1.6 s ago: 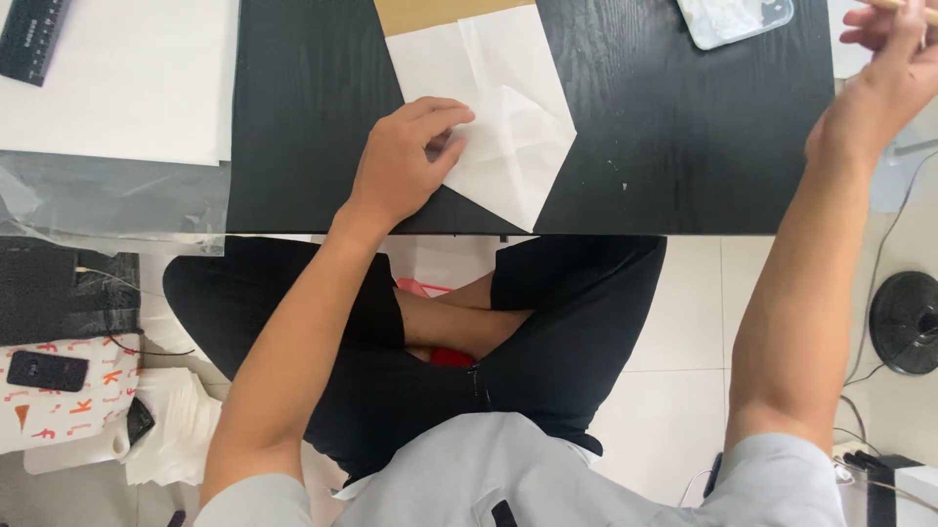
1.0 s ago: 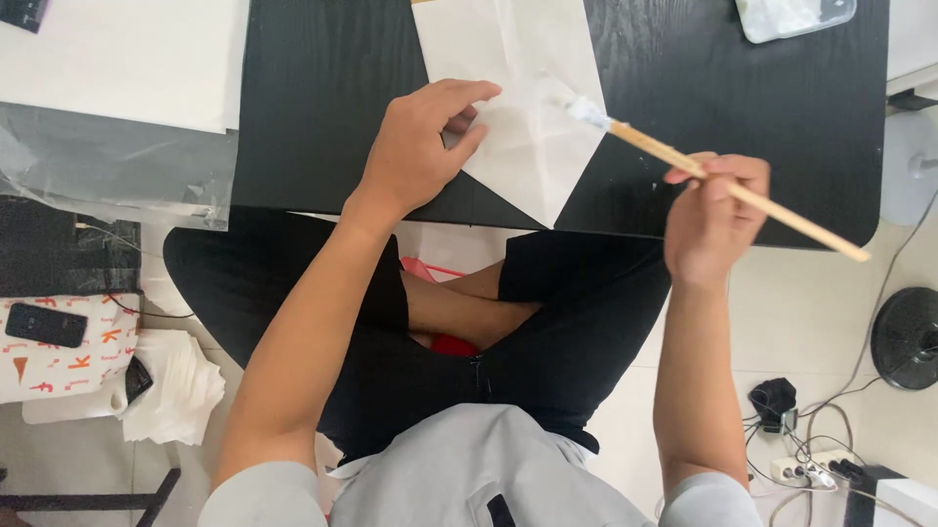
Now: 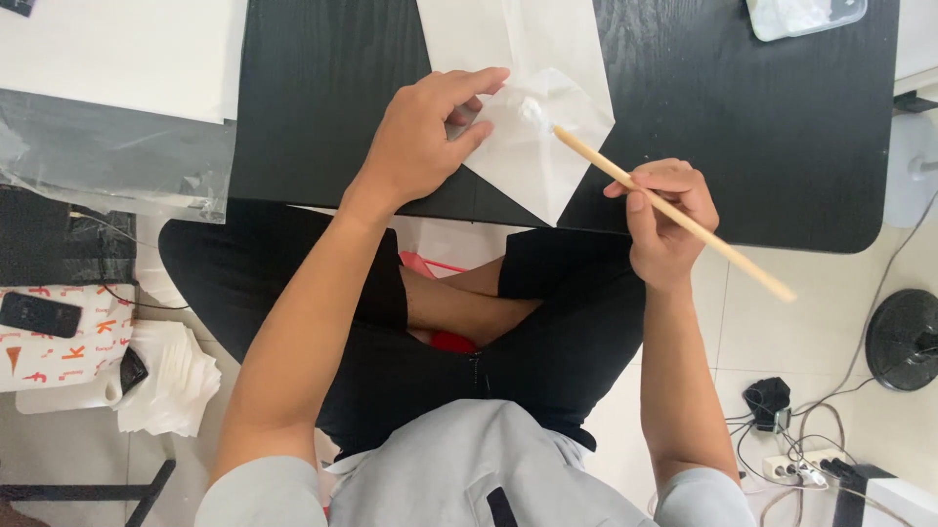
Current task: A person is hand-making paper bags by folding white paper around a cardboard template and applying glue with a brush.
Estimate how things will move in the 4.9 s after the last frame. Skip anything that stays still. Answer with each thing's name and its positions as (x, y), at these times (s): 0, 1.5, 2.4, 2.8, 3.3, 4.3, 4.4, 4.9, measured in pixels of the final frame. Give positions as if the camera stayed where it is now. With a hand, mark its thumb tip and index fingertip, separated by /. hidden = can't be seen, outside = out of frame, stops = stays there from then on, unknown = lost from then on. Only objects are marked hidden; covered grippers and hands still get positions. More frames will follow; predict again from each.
glue brush with wooden handle: (657, 202) (637, 210) (643, 203) (739, 138) outside (725, 2) (722, 1) (723, 9)
left hand: (483, 131)/(504, 75) (487, 127)/(502, 57) (483, 132)/(502, 55) (474, 128)/(492, 51) (472, 115)/(488, 51) (476, 113)/(494, 58) (477, 112)/(495, 62) (479, 110)/(496, 66)
right hand: (629, 186)/(637, 180) (609, 191)/(614, 188) (620, 187)/(626, 184) (743, 141)/(753, 130) outside outside outside outside/(724, 2)

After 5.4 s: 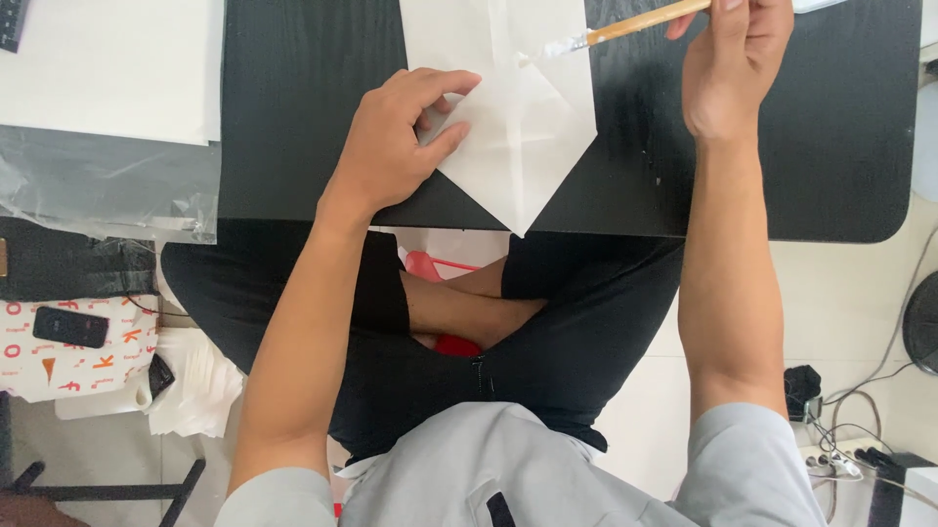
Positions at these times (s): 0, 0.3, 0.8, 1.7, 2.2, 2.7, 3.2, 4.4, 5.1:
glue brush with wooden handle: (696, 4) (703, 10) (718, 39) (754, 105) (764, 103) (777, 103) (935, 65) (867, 65) (867, 65)
left hand: (462, 129)/(477, 83) (463, 128)/(476, 83) (465, 129)/(477, 81) (454, 129)/(469, 82) (457, 132)/(470, 88) (458, 135)/(473, 90) (462, 139)/(476, 92) (458, 143)/(467, 89) (462, 138)/(481, 126)
right hand: outside (731, 0)/outside outside (696, 87)/(701, 80) (729, 85)/(732, 78) (764, 82)/(760, 76) (903, 43)/(900, 19) (542, 145)/(542, 85) (534, 133)/(520, 121)

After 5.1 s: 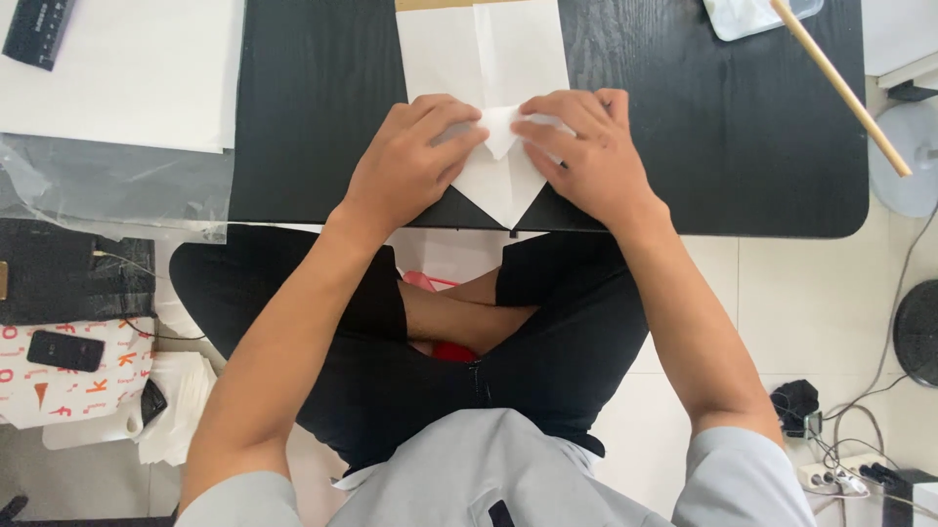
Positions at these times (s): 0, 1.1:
right hand: (531, 139)/(518, 127) (541, 160)/(509, 152)

